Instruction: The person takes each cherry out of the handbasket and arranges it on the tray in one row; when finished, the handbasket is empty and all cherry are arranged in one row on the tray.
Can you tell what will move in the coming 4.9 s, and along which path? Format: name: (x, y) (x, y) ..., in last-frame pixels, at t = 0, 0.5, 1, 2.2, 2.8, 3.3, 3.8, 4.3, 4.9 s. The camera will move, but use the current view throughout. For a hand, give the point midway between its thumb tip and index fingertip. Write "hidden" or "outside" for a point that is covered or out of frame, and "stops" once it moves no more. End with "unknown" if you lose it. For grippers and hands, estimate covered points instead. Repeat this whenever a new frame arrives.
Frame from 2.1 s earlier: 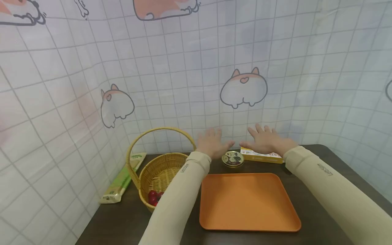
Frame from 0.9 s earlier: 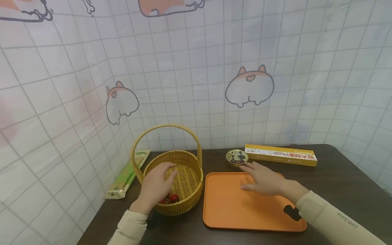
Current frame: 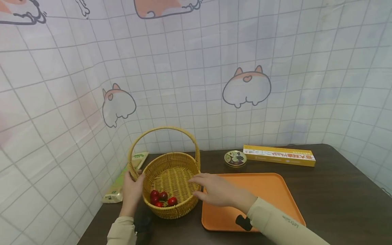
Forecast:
red cherry: (172, 201) (172, 201) (172, 201) (171, 193) (198, 177) (212, 175) (211, 187) (210, 191) (210, 192)
left hand: (142, 169) (146, 175) (145, 178) stops
right hand: (190, 185) (175, 191) (170, 192) (169, 194) (195, 177) (207, 175) (208, 186) stops

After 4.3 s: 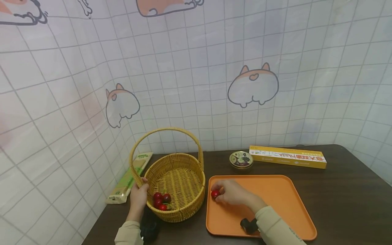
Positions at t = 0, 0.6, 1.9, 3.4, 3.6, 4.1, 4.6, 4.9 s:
red cherry: (163, 208) (163, 208) (163, 208) (163, 208) (163, 208) (163, 207) (168, 209) (168, 201)
right hand: (213, 193) (213, 190) (175, 197) (170, 204) (170, 206) (171, 207) (170, 206) (168, 198)

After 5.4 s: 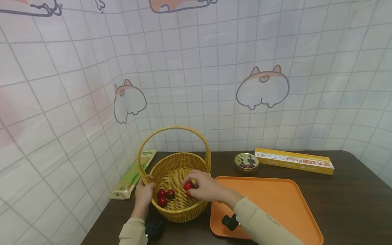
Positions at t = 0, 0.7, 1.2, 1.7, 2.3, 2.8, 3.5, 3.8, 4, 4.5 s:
red cherry: (189, 186) (204, 184) (222, 183) (233, 182) (235, 191) (233, 194) stops
right hand: (185, 185) (201, 183) (219, 182) (229, 181) (231, 189) (230, 191) (228, 192) (230, 190) (232, 186) (212, 183)

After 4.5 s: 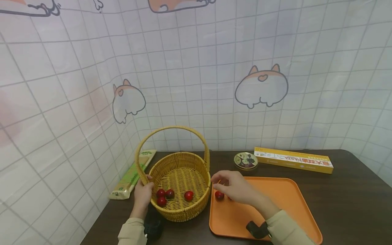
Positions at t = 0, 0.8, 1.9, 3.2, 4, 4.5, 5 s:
red cherry: (189, 196) (189, 196) (185, 197) (204, 181) (232, 178) (247, 183) (249, 185)
right hand: (211, 182) (184, 188) (183, 196) (200, 179) (227, 177) (241, 181) (243, 184)

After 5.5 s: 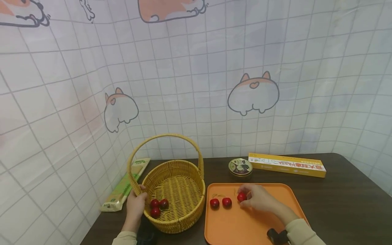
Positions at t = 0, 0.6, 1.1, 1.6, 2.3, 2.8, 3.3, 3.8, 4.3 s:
right hand: (237, 196) (234, 200) (234, 200) (234, 198) (226, 183) (202, 198) (174, 197) (166, 196) (164, 207)

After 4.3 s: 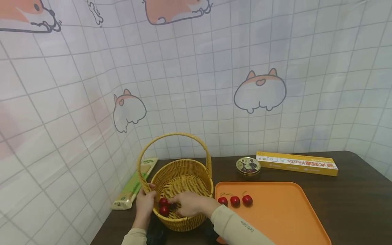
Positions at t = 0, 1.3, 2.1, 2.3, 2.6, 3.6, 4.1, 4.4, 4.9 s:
dark red cherry: (172, 205) (176, 214) (175, 215) (175, 215) (174, 214) (213, 188) (238, 192) (248, 195) (260, 193)
right hand: (173, 205) (176, 212) (175, 214) (175, 214) (174, 212) (211, 186) (236, 191) (243, 195) (256, 192)

